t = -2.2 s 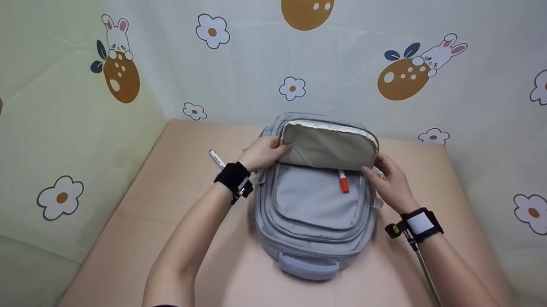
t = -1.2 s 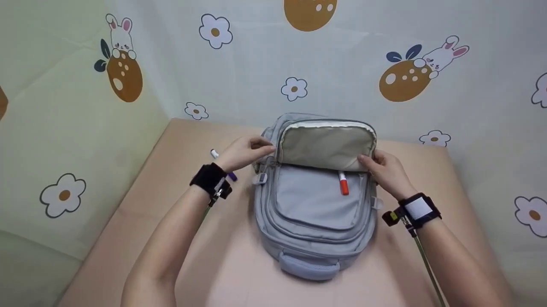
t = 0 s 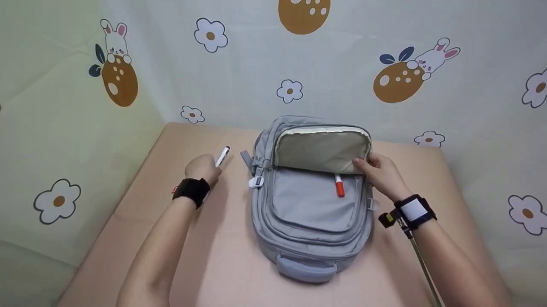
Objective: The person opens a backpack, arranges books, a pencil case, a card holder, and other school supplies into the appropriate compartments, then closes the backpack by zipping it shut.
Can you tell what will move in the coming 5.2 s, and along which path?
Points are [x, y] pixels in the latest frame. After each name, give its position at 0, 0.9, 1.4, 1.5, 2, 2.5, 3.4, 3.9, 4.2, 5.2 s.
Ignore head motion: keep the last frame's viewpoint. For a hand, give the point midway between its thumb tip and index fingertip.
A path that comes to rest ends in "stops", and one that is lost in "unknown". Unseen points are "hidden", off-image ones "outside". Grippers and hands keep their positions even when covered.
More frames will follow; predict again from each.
white marker with blue cap: [219, 162] [311, 181] [312, 183] [313, 183] [314, 185] [314, 185] hidden hidden hidden hidden
left hand: [213, 173] [295, 188] [309, 185] [310, 184] [268, 176] [272, 164] [270, 175] [270, 185] [269, 189] [265, 177]
right hand: [353, 163] [353, 164] [352, 162] [352, 163] [352, 163] [353, 167] [362, 190] [358, 201] [357, 205] [338, 212]

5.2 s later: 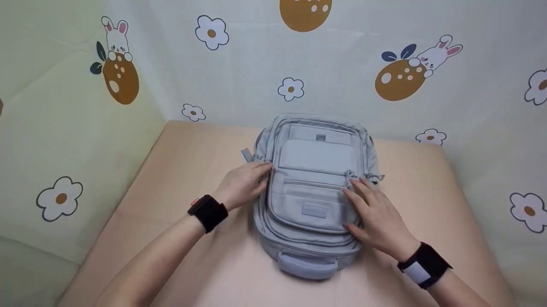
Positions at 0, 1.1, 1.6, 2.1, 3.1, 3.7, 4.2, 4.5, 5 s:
left hand: [267, 175] [264, 176] [261, 196] [261, 197] [261, 200] [265, 220] [264, 219] [263, 220] [272, 227]
right hand: [340, 209] [293, 223] [293, 223] [305, 225] [337, 231] [337, 230] [346, 227] [354, 222] [353, 221]

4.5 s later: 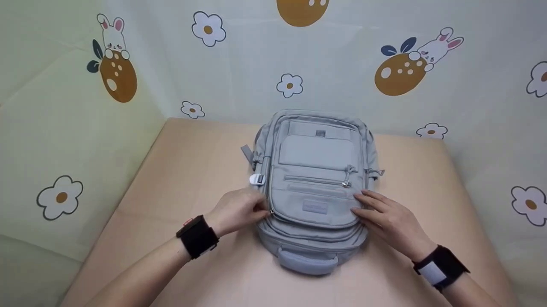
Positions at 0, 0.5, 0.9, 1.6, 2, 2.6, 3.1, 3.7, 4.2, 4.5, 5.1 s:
left hand: [262, 216] [271, 224] [294, 232] [298, 234] [278, 217] [280, 214] [282, 211] [281, 213] [280, 213] [285, 214] [317, 227]
right hand: [354, 218] [352, 217] [351, 217] [352, 218] [351, 218] [331, 228] [308, 228] [326, 228] [349, 233] stops

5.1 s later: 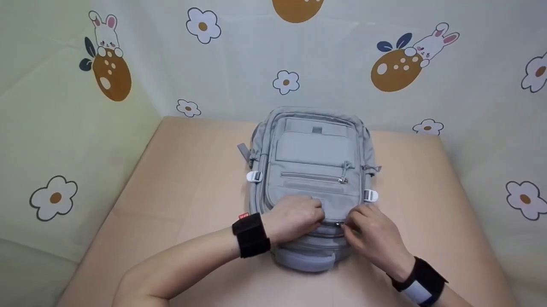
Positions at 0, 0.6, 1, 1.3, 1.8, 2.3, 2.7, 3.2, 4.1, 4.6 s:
left hand: [314, 224] [310, 221] [309, 221] [310, 222] [335, 218] [347, 214] stops
right hand: [344, 229] [352, 227] [367, 215] [367, 214] [367, 214] [366, 214] [367, 211] [368, 197] [366, 175] [365, 173]

